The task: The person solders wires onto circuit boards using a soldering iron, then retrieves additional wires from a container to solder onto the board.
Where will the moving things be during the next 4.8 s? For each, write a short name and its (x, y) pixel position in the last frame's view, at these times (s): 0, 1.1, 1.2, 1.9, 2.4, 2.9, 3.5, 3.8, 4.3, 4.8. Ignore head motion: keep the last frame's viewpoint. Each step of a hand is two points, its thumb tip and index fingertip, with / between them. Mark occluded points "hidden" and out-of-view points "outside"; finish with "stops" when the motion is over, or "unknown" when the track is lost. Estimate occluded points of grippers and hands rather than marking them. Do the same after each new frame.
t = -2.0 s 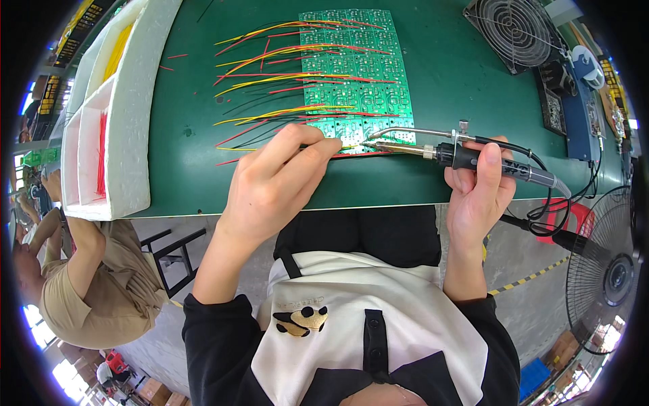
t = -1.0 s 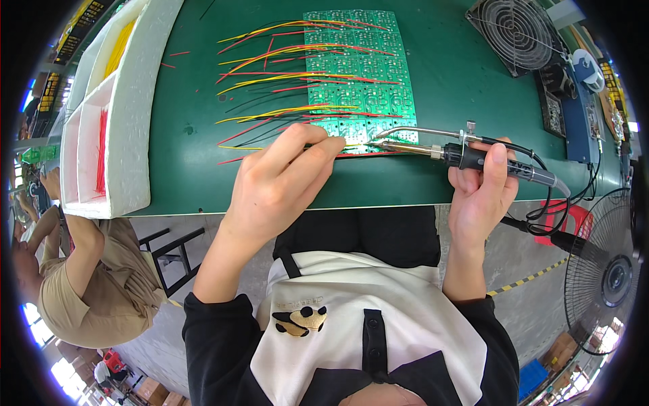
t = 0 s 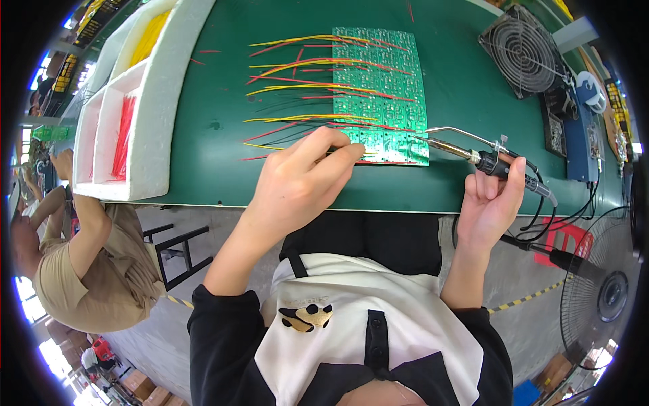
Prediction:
soldering iron with black handle: (495, 165) (513, 138) (513, 137) (514, 135) (513, 135) (514, 134) (541, 118) (514, 57) (453, 58) (457, 64)
yellow wire: (310, 150) (319, 178) stops
small bunch of red wires: hidden hidden (139, 107) (113, 104) (130, 106) (112, 103) hidden outside (307, 49) (306, 56)
left hand: (343, 160)/(357, 149) (150, 113)/(143, 115) (143, 107)/(141, 109) (110, 94)/(116, 95) (140, 106)/(137, 109) (121, 96)/(125, 100) unknown
right hand: (523, 163)/(498, 156) (533, 136)/(515, 132) (533, 137)/(515, 131) (533, 137)/(516, 128) (534, 138)/(515, 126) (533, 136)/(516, 129) (565, 135)/(543, 114) (535, 58)/(508, 57) (465, 40)/(451, 52) (474, 51)/(459, 58)

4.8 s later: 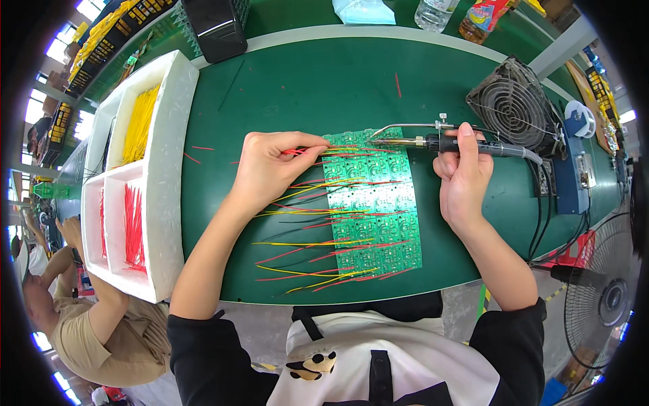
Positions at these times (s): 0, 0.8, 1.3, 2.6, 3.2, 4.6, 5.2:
soldering iron with black handle: (449, 143) (444, 145) (442, 145) (459, 138) (458, 158) (449, 177) (454, 180)
small bunch of red wires: (300, 151) (302, 153) (302, 154) (269, 126) (310, 167) (318, 176) (321, 176)
left hand: (316, 148)/(322, 143) (315, 149)/(321, 142) (316, 151)/(319, 144) (278, 124)/(282, 123) (320, 165)/(322, 162) (330, 175)/(331, 171) (332, 177)/(334, 172)
right hand: (466, 126)/(451, 136) (462, 127)/(447, 140) (461, 124)/(447, 140) (480, 123)/(467, 144) (482, 139)/(468, 153) (466, 154)/(473, 176) (470, 161)/(480, 180)

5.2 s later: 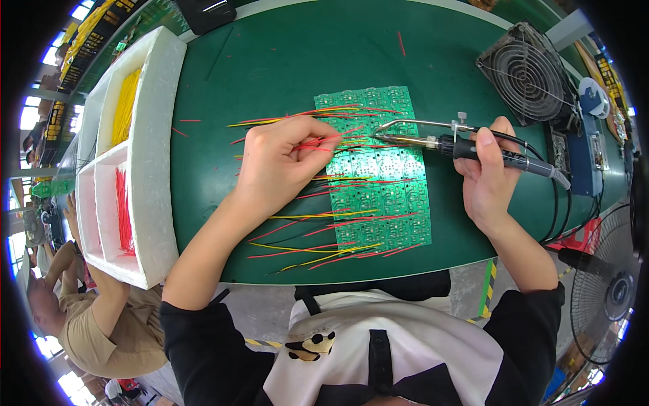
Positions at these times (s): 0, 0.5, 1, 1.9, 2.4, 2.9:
soldering iron with black handle: (463, 147) (498, 144) (490, 123) stops
small bunch of red wires: (314, 144) (340, 138) (305, 105) (315, 153) (329, 142) (298, 115)
left hand: (327, 144)/(329, 139) (351, 147)/(344, 140) (310, 118)/(306, 110) (324, 162)/(317, 151) (336, 166)/(335, 160) (312, 115)/(311, 108)
right hand: (482, 126)/(492, 149) (512, 129)/(509, 136) (510, 113)/(498, 125) (512, 120)/(501, 118) (506, 116)/(493, 126) (508, 112)/(514, 126)

